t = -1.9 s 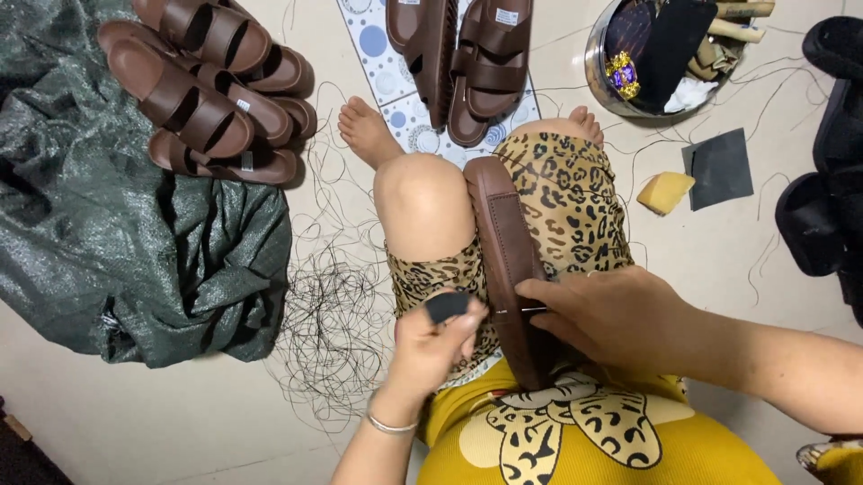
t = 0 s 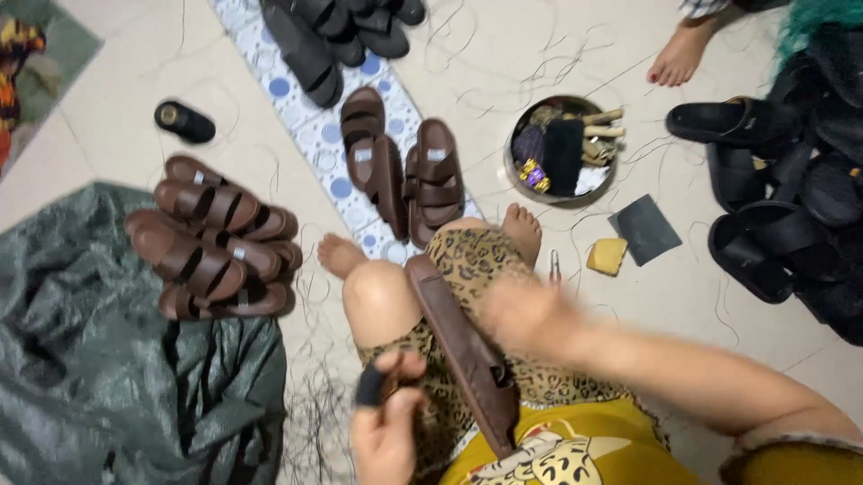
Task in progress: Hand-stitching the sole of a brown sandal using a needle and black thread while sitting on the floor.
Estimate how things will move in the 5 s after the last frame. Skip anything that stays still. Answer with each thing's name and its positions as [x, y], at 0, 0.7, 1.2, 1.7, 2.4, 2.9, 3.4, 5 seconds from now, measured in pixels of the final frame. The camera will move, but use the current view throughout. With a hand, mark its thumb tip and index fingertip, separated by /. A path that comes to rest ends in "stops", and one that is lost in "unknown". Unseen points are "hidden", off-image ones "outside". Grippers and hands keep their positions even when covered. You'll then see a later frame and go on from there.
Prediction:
brown sandal: [467, 353] [455, 335] [463, 338] [459, 342] [449, 340] [442, 333] [442, 333] [462, 347]
stitching needle awl: hidden [514, 353] [552, 269] [501, 358] [481, 358] [555, 338] [502, 340] hidden
black stitching thread: hidden [526, 330] [549, 251] [505, 304] [448, 372] [511, 353] [488, 339] [497, 367]
left hand: [398, 403]/[401, 380] [366, 337]/[383, 318] [317, 362]/[300, 350] [479, 406]/[429, 324] [432, 403]/[428, 393] [421, 381]/[415, 366] [496, 367]/[463, 394] [238, 423]/[185, 431]
right hand: [502, 304]/[507, 311] [519, 376]/[512, 388] [563, 283]/[532, 254] [541, 371]/[492, 354] [490, 364]/[469, 339] [570, 335]/[553, 324] [492, 345]/[513, 357] [487, 332]/[460, 323]

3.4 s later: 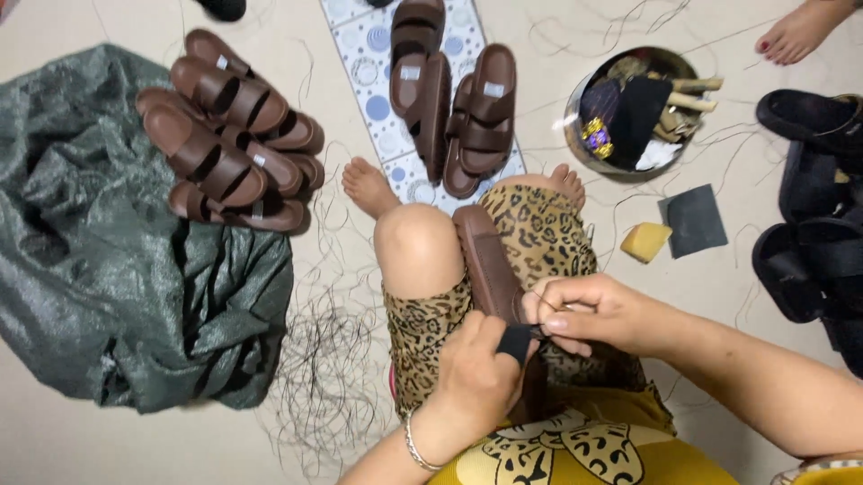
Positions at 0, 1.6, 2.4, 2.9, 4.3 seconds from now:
brown sandal: [498, 296] [503, 315] [498, 307] [496, 305] [501, 312]
stitching needle awl: [556, 321] hidden [557, 311] hidden [694, 231]
black stitching thread: [537, 315] [539, 345] [517, 321] hidden [597, 278]
left hand: [536, 344]/[494, 364] [257, 349]/[201, 350] [528, 337]/[489, 342] [316, 464]/outside [289, 299]/[280, 288]
right hand: [545, 324]/[562, 340] [532, 305]/[502, 289] [523, 314]/[513, 325] [507, 342]/[497, 355] [645, 226]/[639, 201]

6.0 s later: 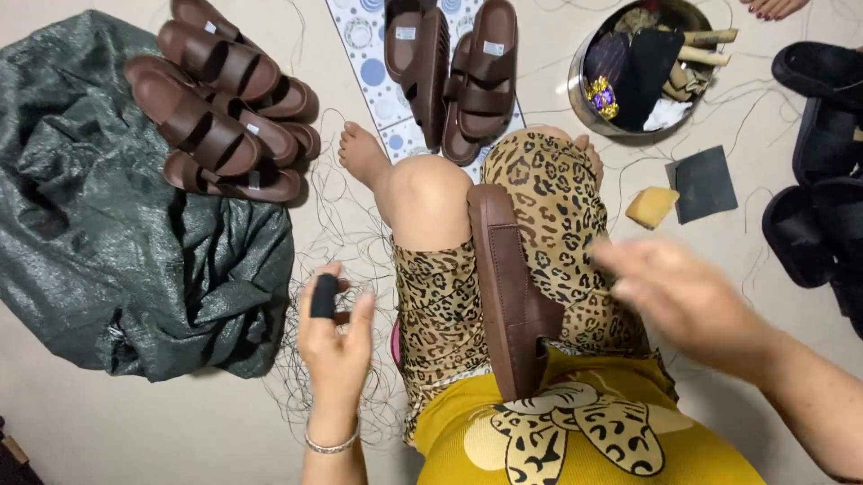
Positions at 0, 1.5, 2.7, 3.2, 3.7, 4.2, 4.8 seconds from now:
brown sandal: [511, 292] [499, 288] [505, 282] [505, 282] [505, 257] [500, 284] [499, 281]
stitching needle awl: hidden [511, 312] hidden hidden hidden hidden [545, 306]
black stitching thread: hidden [474, 320] [525, 328] [474, 350] hidden hidden hidden
left hand: [381, 299]/[357, 270] [438, 343]/[443, 346] [513, 358]/[498, 356] [454, 359]/[463, 373] [366, 174]/[395, 167] [360, 248]/[341, 217] [501, 326]/[468, 231]
right hand: [623, 283]/[592, 256] [524, 317]/[511, 290] [532, 319]/[504, 327] [744, 147]/[742, 127] [562, 320]/[554, 348] [603, 296]/[555, 258] [577, 341]/[516, 296]

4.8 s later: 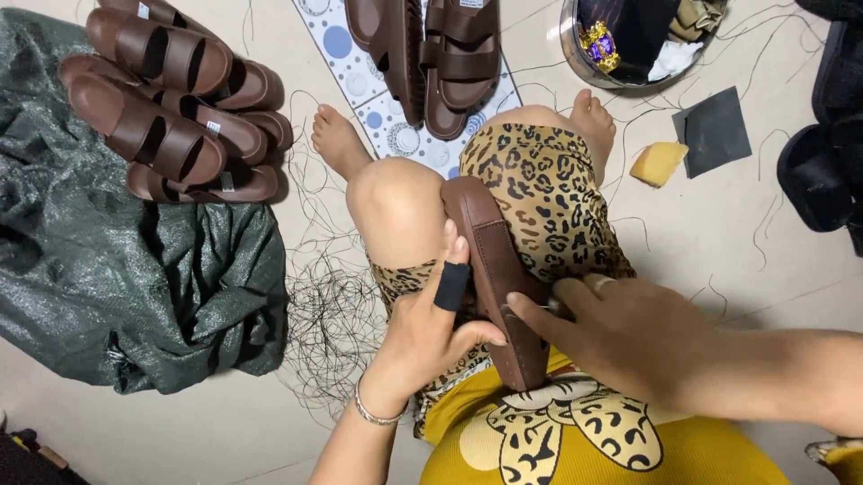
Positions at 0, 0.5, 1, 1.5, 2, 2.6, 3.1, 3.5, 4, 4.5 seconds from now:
stitching needle awl: [550, 306] [516, 307] [530, 299] [582, 287] [539, 300] [546, 297] [516, 309] [518, 311] [516, 310] [573, 311]
black stitching thread: hidden [473, 324] [458, 311] [529, 305] hidden hidden [474, 327] [479, 327] [486, 314] [524, 305]
left hand: [504, 337]/[458, 242] [448, 360]/[457, 364] [447, 334]/[441, 315] [478, 347]/[460, 324] [348, 290]/[318, 269] [507, 344]/[462, 252] [454, 360]/[457, 353] [472, 360]/[461, 364] [501, 337]/[489, 325] [360, 294]/[308, 271]
right hand: [587, 340]/[518, 299] [531, 318]/[509, 287] [555, 313]/[524, 275] [591, 308]/[560, 267] [579, 311]/[533, 294] [600, 333]/[527, 299] [537, 315]/[516, 289] [535, 321]/[518, 292] [537, 320]/[519, 289] [549, 347]/[527, 304]

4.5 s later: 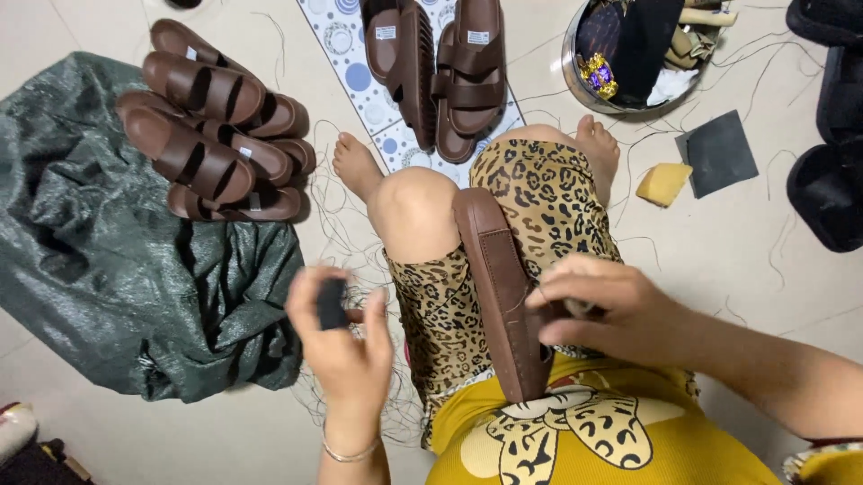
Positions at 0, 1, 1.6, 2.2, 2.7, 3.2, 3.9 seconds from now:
stitching needle awl: [572, 309] [657, 211] [566, 341] [552, 315] [543, 297] [504, 297] [622, 274]
black stitching thread: [526, 303] [489, 297] [555, 316] hidden hidden hidden [550, 295]
left hand: [376, 293]/[330, 269] [453, 322]/[456, 296] [349, 223]/[324, 216] [299, 231]/[282, 222] [501, 336]/[460, 236] [492, 323]/[450, 262] [473, 308]/[449, 291]
right hand: [550, 342]/[530, 304] [635, 209]/[627, 221] [585, 341]/[568, 344] [622, 241]/[595, 216] [577, 317]/[522, 295] [519, 299]/[507, 279] [617, 299]/[583, 276]

